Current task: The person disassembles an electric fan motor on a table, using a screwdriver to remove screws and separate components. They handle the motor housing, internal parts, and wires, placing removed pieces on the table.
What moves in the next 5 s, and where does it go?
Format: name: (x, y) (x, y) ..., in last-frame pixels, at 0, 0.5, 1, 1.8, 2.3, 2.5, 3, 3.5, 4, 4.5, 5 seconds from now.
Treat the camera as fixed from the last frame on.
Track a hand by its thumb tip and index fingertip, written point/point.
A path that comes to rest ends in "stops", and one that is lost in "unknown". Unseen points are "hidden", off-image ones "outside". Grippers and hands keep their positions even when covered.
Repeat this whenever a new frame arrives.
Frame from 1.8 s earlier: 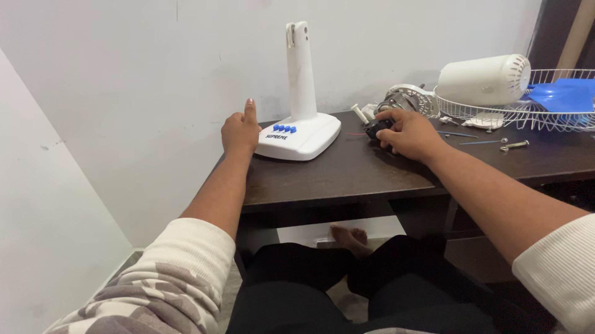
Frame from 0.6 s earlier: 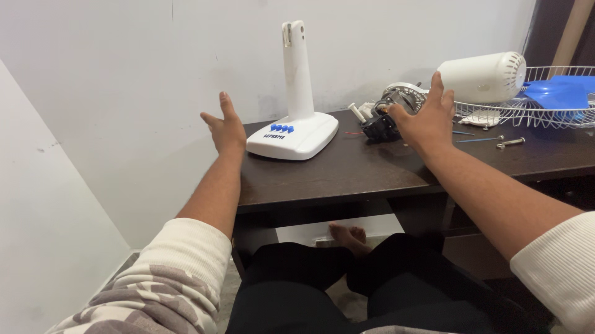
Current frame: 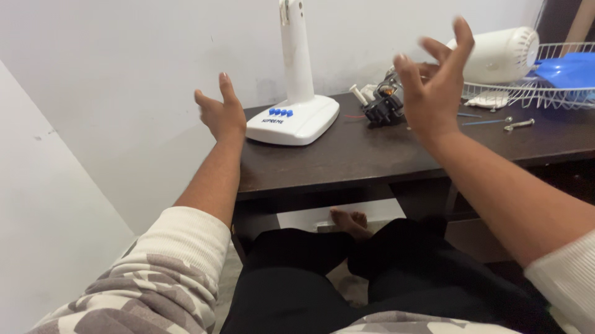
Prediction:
left hand: (225, 76)/(196, 92) (219, 79)/(200, 96) (217, 76)/(199, 92) (234, 85)/(215, 98) (278, 115)/(255, 112) (276, 112)/(250, 108) (285, 108)/(258, 97) (293, 121)/(278, 107) (287, 118)/(278, 117) (286, 116)/(277, 118) (288, 118)/(272, 109)
right hand: (399, 58)/(458, 20) (334, 26)/outside (334, 65)/(351, 29) (343, 115)/(345, 86) (362, 131)/(362, 133) (361, 134)/(363, 136) (365, 122)/(364, 138) (368, 135)/(358, 135) (370, 133)/(362, 135) (395, 112)/(402, 102) (383, 125)/(408, 83)

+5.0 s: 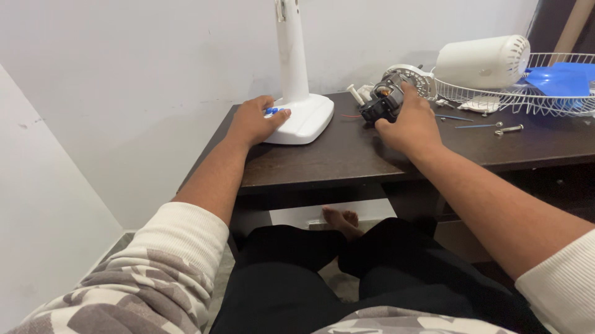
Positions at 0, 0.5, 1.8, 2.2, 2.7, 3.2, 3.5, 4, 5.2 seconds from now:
metal fan motor with wires: (389, 96) (388, 95) (383, 92) (361, 87) (361, 82) (366, 89) (367, 93) (367, 95) (370, 107)
round white perforated motor cover: (415, 79) (415, 79) (390, 63) (360, 50) (376, 51) (407, 43) (408, 87) (406, 100) (406, 100)
black gearbox cover with white knob: (357, 96) (356, 98) (355, 87) (331, 98) (331, 95) (333, 97) (331, 97) (327, 96) (355, 104)
left hand: (287, 113)/(271, 104) (281, 114)/(262, 104) (371, 82)/(383, 110) (364, 81)/(365, 95) (368, 88)/(359, 79) (371, 94)/(362, 89) (367, 91)/(360, 91) (362, 87)/(359, 100) (374, 103)/(364, 106)
right hand: (382, 125)/(408, 84) (374, 104)/(416, 50) (360, 116)/(394, 70) (349, 132)/(368, 69) (391, 83)/(400, 48) (418, 70)/(435, 51) (416, 97)/(436, 82) (418, 67)/(425, 66) (375, 90)/(391, 109)

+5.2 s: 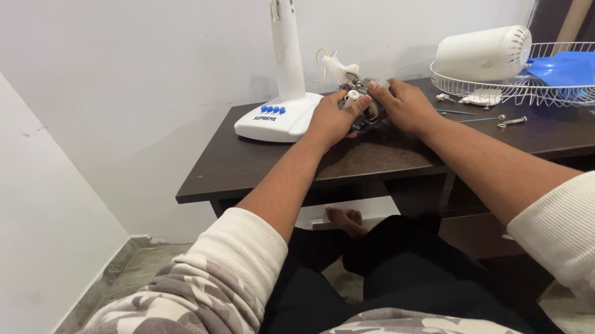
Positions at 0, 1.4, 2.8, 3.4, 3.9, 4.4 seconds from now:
thin blue screwdriver: (455, 111) (444, 110) (362, 113) (364, 123) (370, 121) (368, 121)
black gearbox cover with white knob: (351, 99) (337, 94) (348, 98) (351, 102) (347, 96) (355, 96)
left hand: (371, 98)/(360, 101) (353, 101)/(349, 84) (347, 118)/(355, 107) (351, 131)/(361, 108) (348, 127)/(351, 98) (343, 126)/(359, 99)
right hand: (371, 85)/(388, 103) (465, 115)/(456, 110) (376, 114)/(375, 112) (373, 120)/(374, 116) (373, 121)/(375, 117) (376, 116)/(378, 112)

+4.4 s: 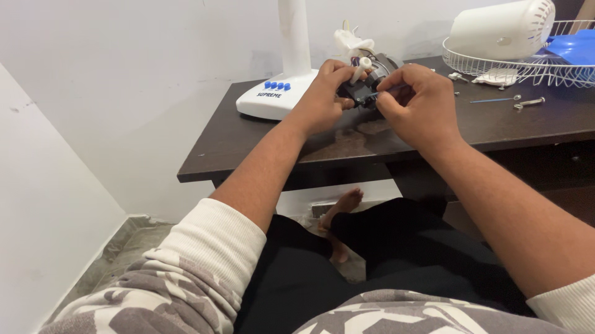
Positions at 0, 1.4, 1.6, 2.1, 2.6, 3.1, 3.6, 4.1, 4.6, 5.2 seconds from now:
metal fan motor with wires: (375, 75) (382, 79) (383, 80) (384, 79) (381, 78) (386, 82) stops
thin blue screwdriver: (374, 96) (402, 110) (402, 109) (403, 107) (397, 99) (399, 110) stops
black gearbox cover with white knob: (360, 72) (384, 92) (384, 91) (388, 86) (388, 78) (395, 90) stops
left hand: (346, 106)/(364, 76) (364, 116)/(379, 89) (366, 115)/(379, 88) (370, 109)/(380, 83) (369, 101)/(379, 71) (379, 111)/(379, 75) stops
right hand: (382, 94)/(383, 90) (390, 113)/(391, 113) (395, 104)/(400, 109) (398, 107)/(399, 118) (400, 101)/(396, 102) (411, 106)/(403, 118) (404, 111)/(405, 109) (406, 109)/(403, 115) (407, 112)/(405, 107) (404, 105)/(409, 111)

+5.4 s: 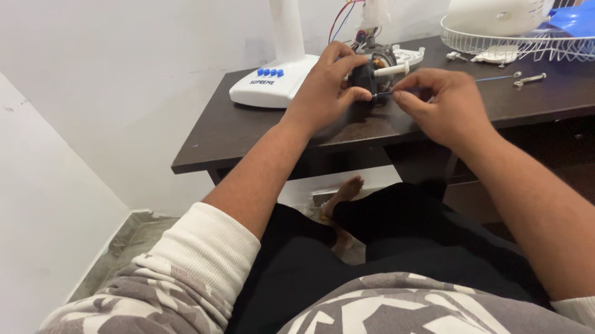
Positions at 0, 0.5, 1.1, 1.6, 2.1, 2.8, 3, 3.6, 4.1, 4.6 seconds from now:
thin blue screwdriver: (392, 93) (394, 93) hidden hidden hidden hidden hidden (388, 107) stops
right hand: (398, 99)/(399, 94) (403, 99)/(403, 93) (377, 102)/(384, 101) (378, 99)/(385, 100) (377, 97)/(384, 97) (377, 95)/(384, 94) (375, 98)/(381, 97) (380, 97)/(384, 98) (380, 97)/(385, 103) (382, 99)/(386, 104)

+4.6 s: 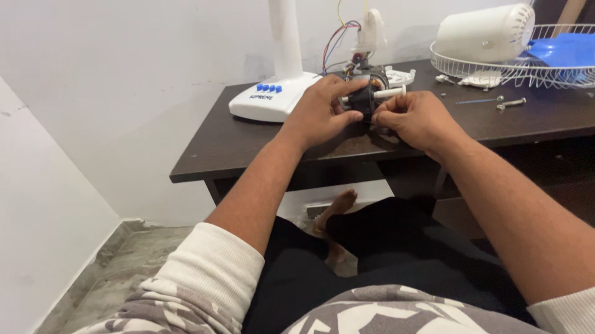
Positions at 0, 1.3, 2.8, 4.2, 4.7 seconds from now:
metal fan motor with wires: (368, 87) (371, 87) (367, 87) (341, 25) (396, 30)
black gearbox cover with white knob: (384, 94) (385, 94) (380, 95) (368, 32) (431, 29)
left hand: (360, 120)/(367, 83) (363, 118)/(364, 83) (358, 118)/(359, 84) (329, 79)/(327, 14) (388, 74)/(397, 4)
right hand: (375, 118)/(379, 122) (379, 119)/(383, 119) (480, 71)/(486, 67) (535, 33)/(520, 50) (500, 46)/(499, 36)

